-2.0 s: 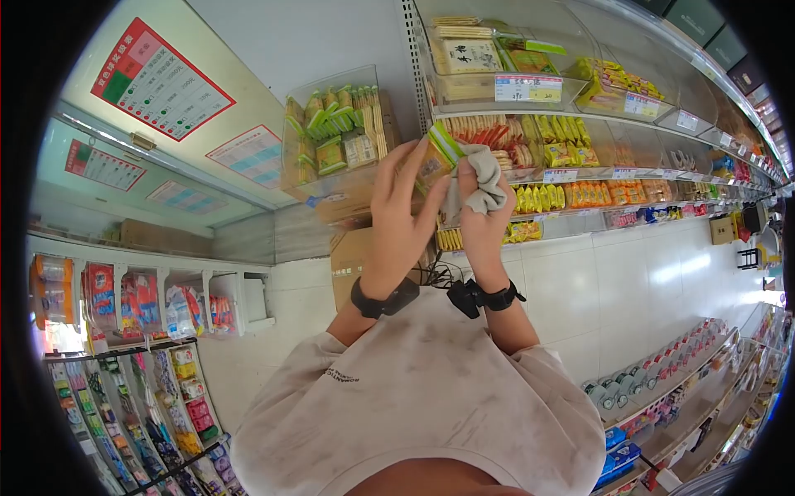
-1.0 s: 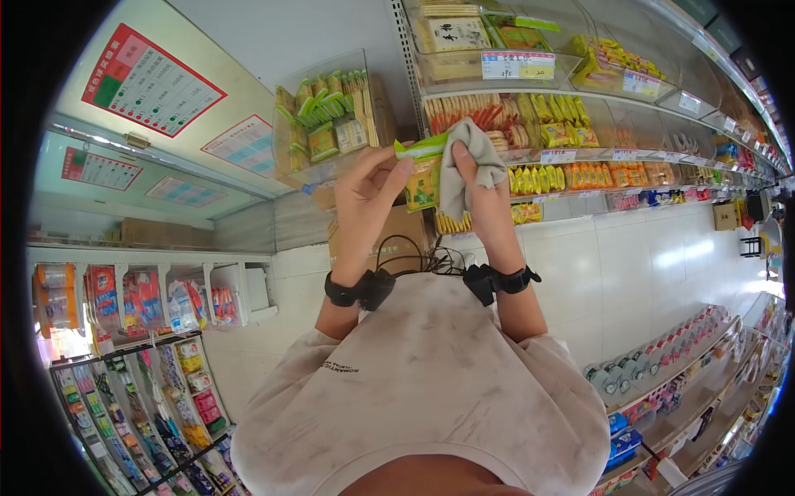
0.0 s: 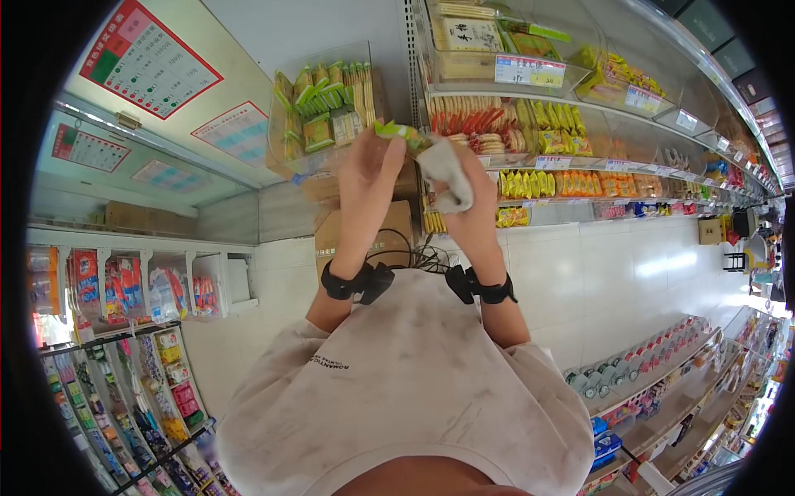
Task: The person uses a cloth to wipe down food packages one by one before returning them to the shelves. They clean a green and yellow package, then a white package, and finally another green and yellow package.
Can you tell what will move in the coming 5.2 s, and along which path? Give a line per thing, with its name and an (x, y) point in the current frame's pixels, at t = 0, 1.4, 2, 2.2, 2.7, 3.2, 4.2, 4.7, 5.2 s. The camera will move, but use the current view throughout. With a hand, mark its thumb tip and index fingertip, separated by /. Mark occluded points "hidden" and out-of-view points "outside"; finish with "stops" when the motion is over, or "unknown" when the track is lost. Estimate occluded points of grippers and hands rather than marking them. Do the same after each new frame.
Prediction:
grey cloth: (445, 176) (519, 166) (516, 149) (500, 152) (405, 192) (434, 198) (606, 72) (578, 73) (539, 39)
green and yellow snack package: (400, 139) (458, 148) (455, 158) (448, 175) (356, 194) (387, 174) (567, 27) (561, 26) hidden
left hand: (400, 142)/(388, 125) (461, 139)/(459, 134) (463, 158)/(452, 146) (468, 185)/(453, 162) (362, 190)/(366, 190) (381, 167)/(385, 158) (549, 53)/(549, 18) (556, 51)/(560, 34) (333, 114)/(331, 114)
right hand: (440, 174)/(441, 141) (507, 156)/(506, 147) (508, 144)/(504, 141) (481, 147)/(480, 139) (383, 191)/(389, 183) (410, 201)/(412, 170) (591, 65)/(617, 46) (571, 68)/(577, 45) (539, 26)/(538, 23)

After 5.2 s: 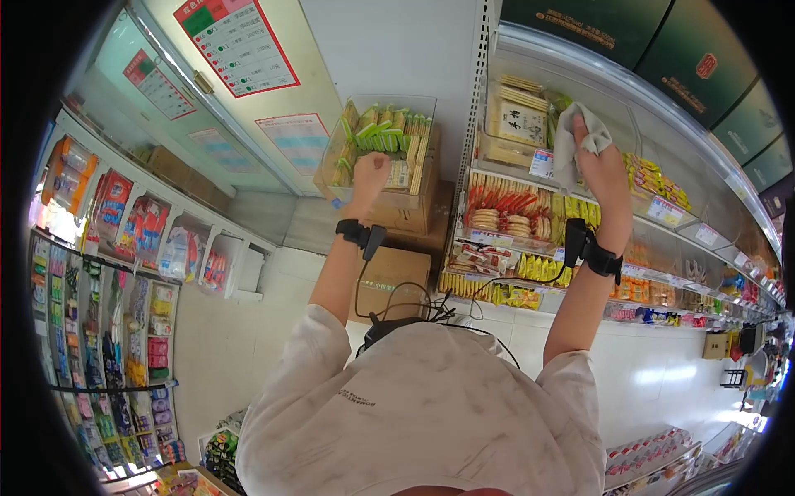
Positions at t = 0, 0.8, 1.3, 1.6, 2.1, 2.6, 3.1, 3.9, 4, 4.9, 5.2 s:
grey cloth: (579, 140) (460, 230) (417, 225) (425, 211) (416, 204) (470, 218) (504, 213) (485, 214) (482, 214) (505, 219) (496, 221)
white snack package: (397, 175) (402, 157) (385, 185) (387, 176) (397, 176) (418, 190) (450, 209) hidden hidden (456, 226) (454, 221)
left hand: (386, 158)/(385, 157) (386, 164)/(385, 149) (360, 200)/(362, 179) (369, 198)/(360, 171) (386, 174)/(395, 165) (402, 171)/(409, 159) (465, 217)/(464, 185) (473, 211)/(450, 160) (464, 207)/(455, 168) (450, 197)/(460, 193) (446, 194)/(451, 195)
right hand: (581, 128)/(583, 124) (464, 222)/(464, 214) (406, 212)/(410, 208) (424, 197)/(426, 189) (417, 224)/(423, 168) (447, 210)/(449, 202) (482, 203)/(484, 193) (472, 217)/(475, 190) (469, 213)/(468, 185) (491, 207)/(493, 196) (485, 208)/(486, 204)

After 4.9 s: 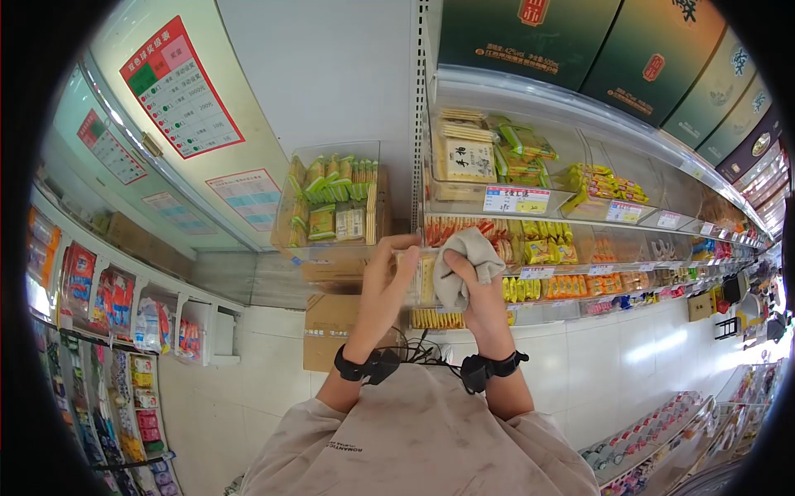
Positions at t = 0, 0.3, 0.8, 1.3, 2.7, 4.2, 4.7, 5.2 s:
grey cloth: (467, 263) (458, 267) (417, 304) (452, 274) (546, 288) (479, 153) (426, 268) (347, 180)
white snack package: (420, 275) (417, 272) (420, 247) (416, 264) (501, 278) (459, 150) (463, 137) (463, 137)
left hand: (409, 251)/(418, 244) (404, 250)/(410, 248) (386, 239)/(417, 233) (395, 251)/(413, 231) (515, 286)/(523, 247) (349, 219)/(352, 210) (337, 213)/(332, 210) (329, 177)/(328, 163)
right hand: (451, 254)/(451, 241) (445, 256)/(446, 252) (407, 306)/(404, 263) (437, 263)/(435, 257) (526, 298)/(528, 275) (470, 172)/(477, 165) (418, 278)/(419, 253) (337, 175)/(342, 175)

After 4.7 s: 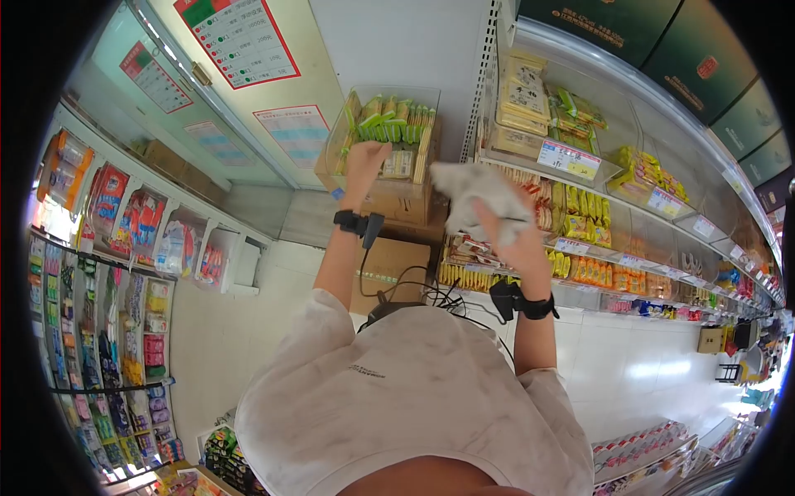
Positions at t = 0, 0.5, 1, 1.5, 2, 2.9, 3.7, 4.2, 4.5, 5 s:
grey cloth: (478, 198) (404, 118) (402, 130) (398, 139) (388, 157) (418, 217) (478, 201) (502, 202) (453, 208) (482, 207)
green and yellow snack package: hidden hidden hidden hidden (358, 141) (380, 227) (448, 181) (462, 173) (425, 163) (444, 202)
left hand: (390, 147)/(385, 145) (385, 115)/(386, 102) (386, 136)/(393, 119) (390, 132)/(393, 124) (353, 140)/(351, 134) (365, 226)/(370, 203) (453, 184)/(462, 181) (445, 175)/(443, 156) (422, 168)/(443, 172) (430, 183)/(452, 179)
right hand: (470, 206)/(473, 184) (396, 111)/(400, 113) (396, 121)/(395, 119) (391, 125)/(390, 125) (382, 147)/(382, 144) (403, 215)/(404, 208) (469, 206)/(485, 163) (469, 205)/(480, 175) (444, 226)/(451, 174) (462, 202)/(464, 198)

